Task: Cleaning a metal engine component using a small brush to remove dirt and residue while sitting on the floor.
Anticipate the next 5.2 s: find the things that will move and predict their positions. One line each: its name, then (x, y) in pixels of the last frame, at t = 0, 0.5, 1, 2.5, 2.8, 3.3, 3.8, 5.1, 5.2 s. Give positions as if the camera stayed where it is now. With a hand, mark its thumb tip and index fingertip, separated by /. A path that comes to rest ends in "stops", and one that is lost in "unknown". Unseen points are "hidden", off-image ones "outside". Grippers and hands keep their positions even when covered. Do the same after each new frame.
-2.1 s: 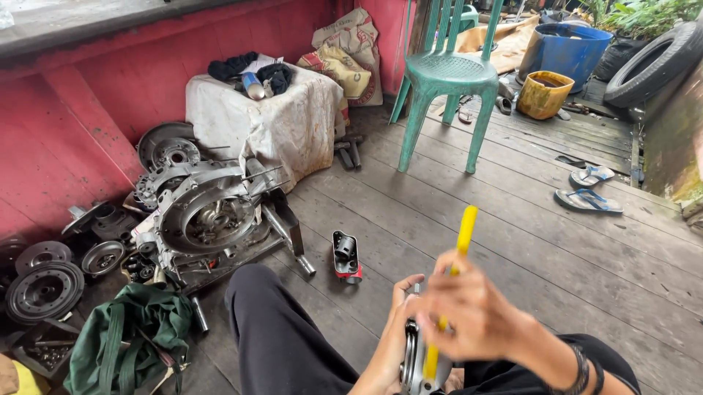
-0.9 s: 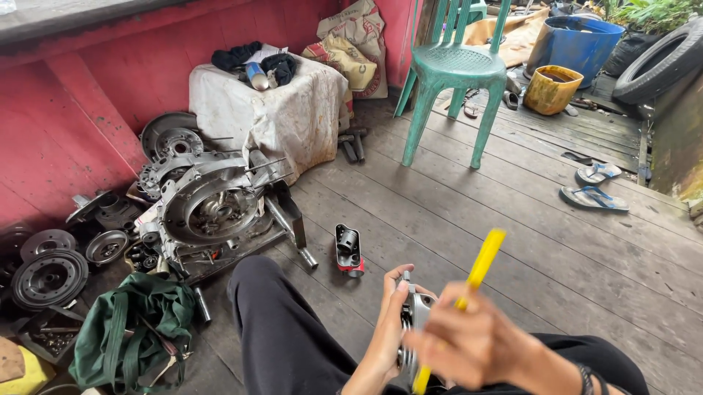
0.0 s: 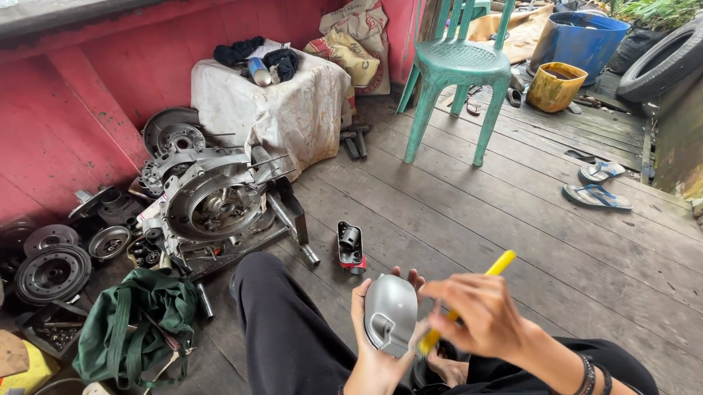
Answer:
yellow-handled wire brush: (467, 303) (462, 307) (476, 288) (477, 281) (483, 294) (474, 306) (467, 314) (464, 309) (470, 307)
silver metal engine housing with spring: (391, 314) (413, 327) (436, 311) (395, 306) (407, 308) (390, 304) stops
left hand: (367, 283)/(393, 271) (414, 301)/(430, 290) (397, 275)/(458, 289) (361, 298)/(404, 261) (374, 292)/(419, 266) (355, 307)/(388, 261) (360, 306)/(395, 264) (357, 291)/(404, 264) (356, 293)/(399, 265)
right hand: (430, 314)/(426, 295) (441, 327)/(406, 298) (430, 324)/(436, 284) (414, 306)/(449, 300) (429, 318)/(459, 310) (417, 317)/(451, 316) (413, 331)/(443, 327) (420, 327)/(437, 322) (423, 323)/(440, 320)

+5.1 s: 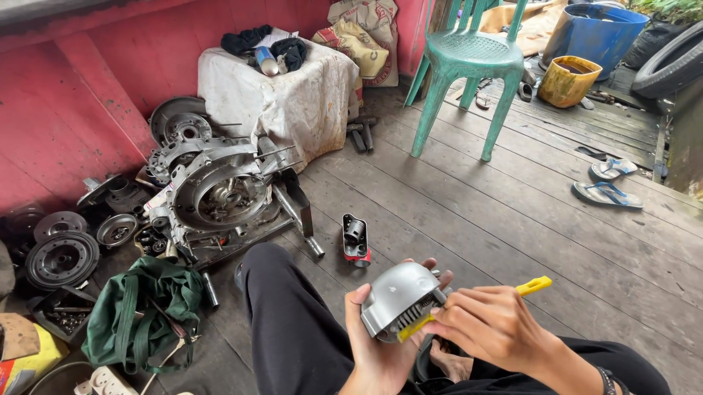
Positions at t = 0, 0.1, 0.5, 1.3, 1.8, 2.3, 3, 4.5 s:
yellow-handled wire brush: (475, 307) (481, 305) (486, 303) (486, 304) (473, 283) (465, 287) (472, 293) (479, 285)
right hand: (428, 324)/(446, 320) (431, 320)/(449, 318) (438, 324)/(451, 320) (460, 315)/(441, 302) (432, 308)/(434, 302) (427, 316)/(426, 305) (431, 315)/(432, 310) (445, 313)/(455, 277)

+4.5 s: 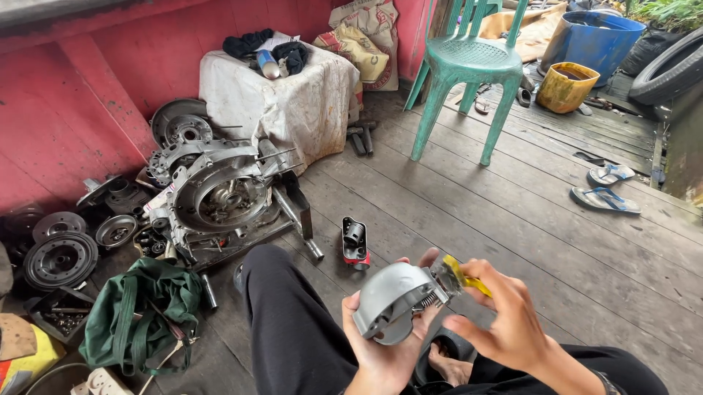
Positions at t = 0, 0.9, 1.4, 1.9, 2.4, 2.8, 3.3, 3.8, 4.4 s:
yellow-handled wire brush: (479, 286) (506, 266) (526, 293) (518, 305) (547, 325) (569, 326) (566, 331) (556, 327) (536, 335)
silver metal engine housing with spring: (398, 302) (460, 310) (440, 317) (431, 318) (426, 317) (422, 319) (429, 324) (434, 323) (423, 318)
left hand: (357, 292)/(405, 260) (446, 325)/(452, 288) (443, 371)/(429, 287) (450, 365)/(395, 277) (452, 366)/(407, 277) (444, 369)/(388, 265) (450, 375)/(409, 283) (455, 374)/(399, 275) (444, 370)/(389, 275)
right hand: (445, 315)/(456, 279) (475, 258)/(474, 259) (497, 290)/(479, 280) (491, 308)/(497, 300) (507, 326)/(509, 312) (523, 327)/(526, 319) (518, 336)/(522, 322) (509, 330)/(513, 318) (493, 329)/(494, 324)

